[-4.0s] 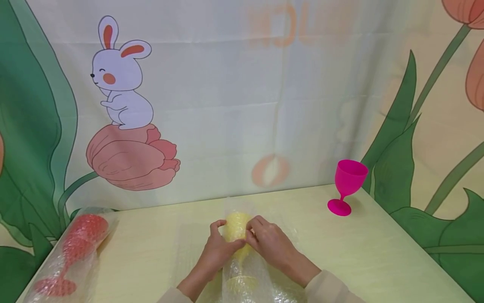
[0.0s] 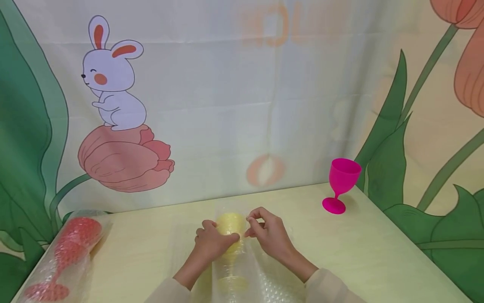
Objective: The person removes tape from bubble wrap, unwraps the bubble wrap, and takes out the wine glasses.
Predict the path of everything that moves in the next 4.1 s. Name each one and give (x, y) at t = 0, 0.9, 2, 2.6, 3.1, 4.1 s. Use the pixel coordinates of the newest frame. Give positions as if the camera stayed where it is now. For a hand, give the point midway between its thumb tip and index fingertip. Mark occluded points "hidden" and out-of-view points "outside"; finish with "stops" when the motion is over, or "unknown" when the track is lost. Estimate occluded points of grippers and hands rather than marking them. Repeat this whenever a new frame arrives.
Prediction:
right hand: (242, 213) (238, 212) (243, 209) (250, 208) (257, 210) (266, 216)

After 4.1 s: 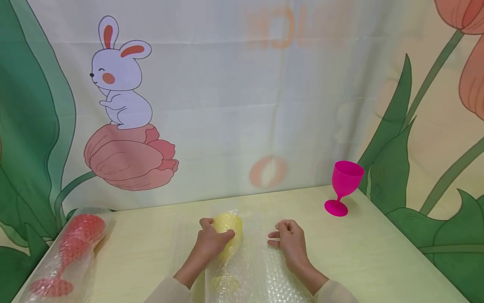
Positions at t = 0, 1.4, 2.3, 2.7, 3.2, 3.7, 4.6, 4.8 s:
right hand: (268, 217) (272, 222) (265, 223) (250, 240) (251, 241) (254, 238) (259, 237) (260, 237)

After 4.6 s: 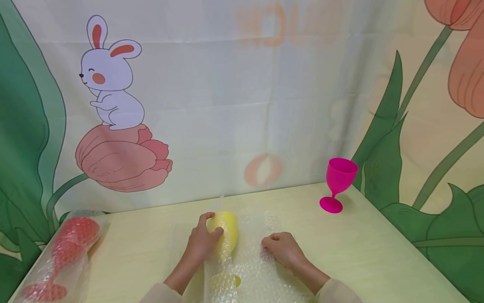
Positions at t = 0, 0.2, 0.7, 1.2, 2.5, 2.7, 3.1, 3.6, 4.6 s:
yellow plastic wine glass: (225, 239) (225, 239) (227, 239) (223, 239) (219, 239) (218, 239) (213, 238) (212, 237) (204, 238)
left hand: (214, 214) (215, 213) (220, 211) (216, 213) (219, 216) (218, 218) (209, 217) (208, 216) (198, 218)
right hand: (255, 235) (255, 236) (255, 236) (256, 236) (257, 236) (257, 236) (260, 236) (260, 234) (267, 231)

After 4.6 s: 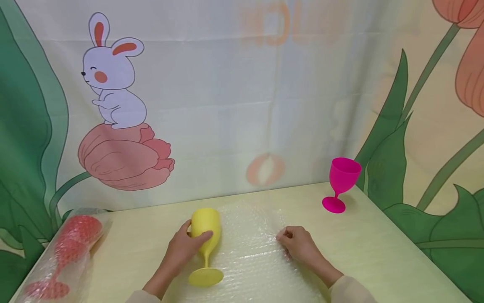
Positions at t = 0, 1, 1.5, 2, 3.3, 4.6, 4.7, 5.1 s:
yellow plastic wine glass: (206, 237) (208, 237) (208, 238) (205, 239) (202, 238) (195, 239) stops
left hand: (200, 217) (202, 218) (202, 218) (198, 220) (198, 217) (189, 223) stops
right hand: (269, 231) (277, 236) (261, 245) (246, 245) (243, 243) (201, 242) (199, 242) (193, 246)

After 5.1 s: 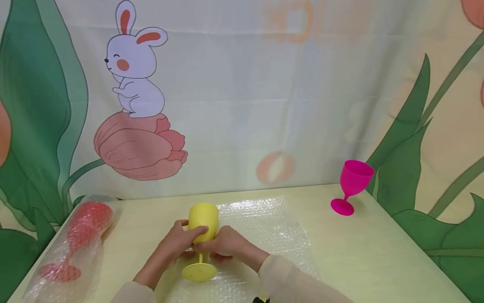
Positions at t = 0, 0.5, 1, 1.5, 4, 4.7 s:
yellow plastic wine glass: (203, 232) (203, 233) (205, 232) (204, 231) (213, 257) (247, 244)
left hand: (197, 217) (193, 220) (195, 226) (198, 234) (209, 242) (208, 248)
right hand: (203, 239) (198, 242) (200, 241) (201, 242) (208, 264) (234, 243)

